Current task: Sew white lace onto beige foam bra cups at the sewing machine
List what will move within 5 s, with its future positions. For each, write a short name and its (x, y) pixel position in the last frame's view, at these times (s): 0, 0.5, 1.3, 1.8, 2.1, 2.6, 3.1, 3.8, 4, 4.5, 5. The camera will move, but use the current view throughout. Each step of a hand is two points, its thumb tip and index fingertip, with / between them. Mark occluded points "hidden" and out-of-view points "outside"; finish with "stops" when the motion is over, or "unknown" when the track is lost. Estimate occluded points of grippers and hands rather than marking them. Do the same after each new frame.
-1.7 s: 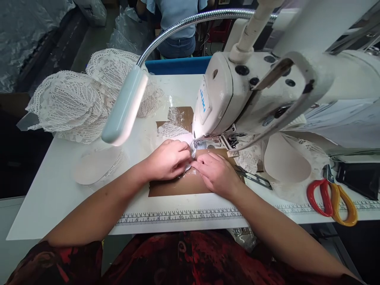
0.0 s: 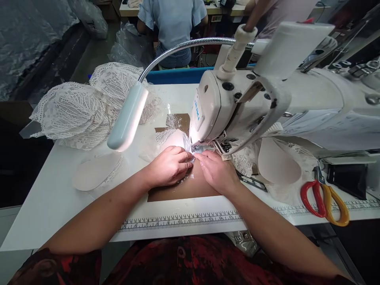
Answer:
beige foam bra cup with white lace: (176, 144) (176, 143) (170, 135) (154, 133) stops
beige foam bra cup with white lace: (96, 173) (96, 173) (96, 173) (105, 180) (120, 184) (181, 181) (184, 178) (182, 176) (179, 175) (177, 174) (176, 173)
left hand: (190, 169)/(193, 166) (189, 165)/(193, 161) (178, 147)/(181, 143) (111, 146)/(105, 146) (103, 183)/(98, 186) (187, 173)/(188, 162) (185, 154)/(185, 156) (191, 166)/(193, 153) (190, 165)/(193, 153) (190, 174)/(195, 162) (190, 176)/(195, 163)
right hand: (204, 162)/(194, 154) (204, 166)/(193, 160) (201, 163)/(191, 157) (201, 164)/(192, 158) (201, 164)/(192, 158) (197, 175)/(194, 178) (198, 167)/(194, 164) (200, 163)/(196, 160) (200, 162)/(195, 156) (205, 160)/(196, 156) (204, 164)/(194, 164)

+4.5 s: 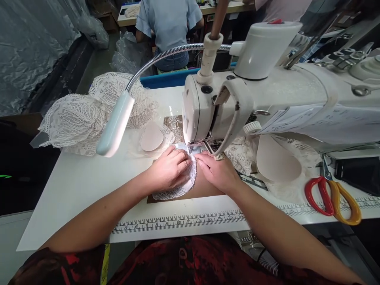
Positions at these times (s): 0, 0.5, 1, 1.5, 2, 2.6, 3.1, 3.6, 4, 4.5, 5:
beige foam bra cup with white lace: (176, 175) (175, 174) (172, 169) (173, 169) (174, 165) (174, 160) (172, 156) stops
left hand: (187, 175)/(192, 163) (186, 176)/(191, 164) (183, 168)/(188, 157) (183, 169)/(193, 163) (183, 166)/(191, 159) (183, 162)/(192, 154) (182, 166)/(187, 155) (181, 167)/(189, 160) (185, 166)/(191, 157) stops
right hand: (201, 160)/(194, 157) (201, 165)/(191, 165) (202, 162)/(189, 156) (199, 163)/(188, 157) (198, 161)/(188, 157) (198, 163)/(188, 159) (199, 162)/(188, 156) (197, 164)/(188, 160) (199, 163)/(190, 159) (200, 167)/(191, 163) (197, 176)/(190, 175)

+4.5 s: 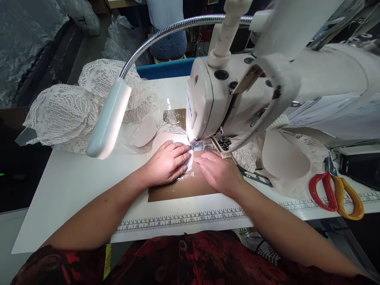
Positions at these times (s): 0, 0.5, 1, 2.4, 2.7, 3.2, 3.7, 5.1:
beige foam bra cup with white lace: (172, 151) (170, 151) (171, 150) (173, 160) (176, 161) (176, 159) (173, 154) (168, 143)
left hand: (186, 167)/(193, 156) (187, 167)/(192, 157) (189, 164)/(193, 155) (186, 172)/(183, 157) (191, 175)/(191, 164) (191, 172)/(193, 156) (187, 165)/(193, 158) (182, 156)/(189, 147)
right hand: (203, 164)/(193, 161) (200, 173)/(192, 173) (201, 170)/(195, 170) (206, 160)/(199, 154) (206, 163)/(198, 159) (201, 169)/(194, 165) (201, 169)/(194, 164) (204, 164)/(192, 156)

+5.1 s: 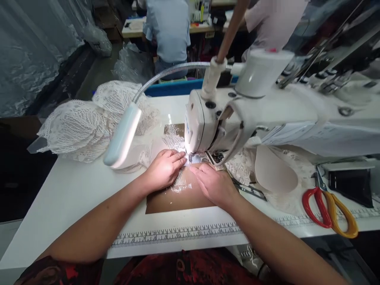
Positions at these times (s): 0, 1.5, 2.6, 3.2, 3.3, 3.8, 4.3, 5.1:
beige foam bra cup with white lace: (168, 155) (169, 190) (169, 216) (170, 219) (170, 219) (173, 215) (174, 213) (180, 206)
small dark metal thread snips: (250, 190) (238, 185) (187, 187) (186, 190) (187, 190) (192, 191) (192, 220) (201, 187)
left hand: (181, 168)/(188, 160) (170, 179)/(169, 155) (178, 193)/(180, 194) (181, 197)/(165, 199) (181, 197)/(164, 200) (178, 196)/(178, 194) (169, 196)/(167, 203) (163, 190)/(171, 182)
right hand: (201, 176)/(190, 169) (244, 187)/(238, 180) (187, 191)/(180, 180) (183, 192)/(181, 190) (183, 191)/(181, 191) (184, 194)/(188, 192) (195, 201)/(190, 207) (194, 187)/(196, 189)

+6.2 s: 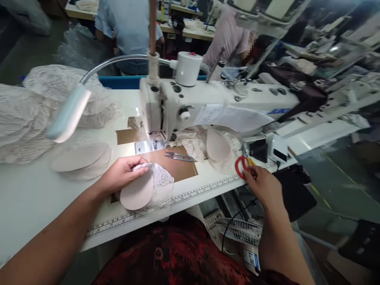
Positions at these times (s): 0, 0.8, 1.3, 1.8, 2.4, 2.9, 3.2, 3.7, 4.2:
beige foam bra cup with white lace: (144, 188) (140, 190) (137, 192) (137, 192) (136, 194) stops
scissors with red and yellow handles: (245, 165) (254, 183) (170, 179) (170, 178) (167, 177) stops
right hand: (248, 170)/(250, 168) (242, 189)/(244, 170) (171, 184)/(168, 170) (172, 183)/(169, 170) (170, 180)/(165, 169) (171, 181)/(168, 169) (172, 182)/(168, 170) (168, 182)/(165, 169) (167, 179)/(166, 170)

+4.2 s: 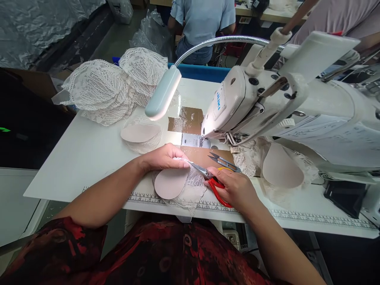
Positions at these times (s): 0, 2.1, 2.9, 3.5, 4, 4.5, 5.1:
beige foam bra cup with white lace: (176, 183) (178, 188) (176, 184) (181, 196) stops
small dark metal thread snips: (225, 163) (225, 163) (218, 167) (198, 172) (201, 172) (193, 173) (200, 173)
scissors with red and yellow handles: (214, 179) (318, 208) (326, 219) stops
left hand: (190, 166)/(189, 169) (186, 171)/(192, 162) (152, 173)/(143, 180) (182, 174)/(178, 175) (188, 173)/(191, 174) (187, 177)/(189, 179) (186, 173)/(187, 177)
right hand: (207, 181)/(207, 171) (312, 195)/(313, 192) (214, 170)/(208, 163) (188, 180)/(193, 182) (201, 177)/(193, 166) (188, 175)/(182, 171) (197, 178)/(192, 169)

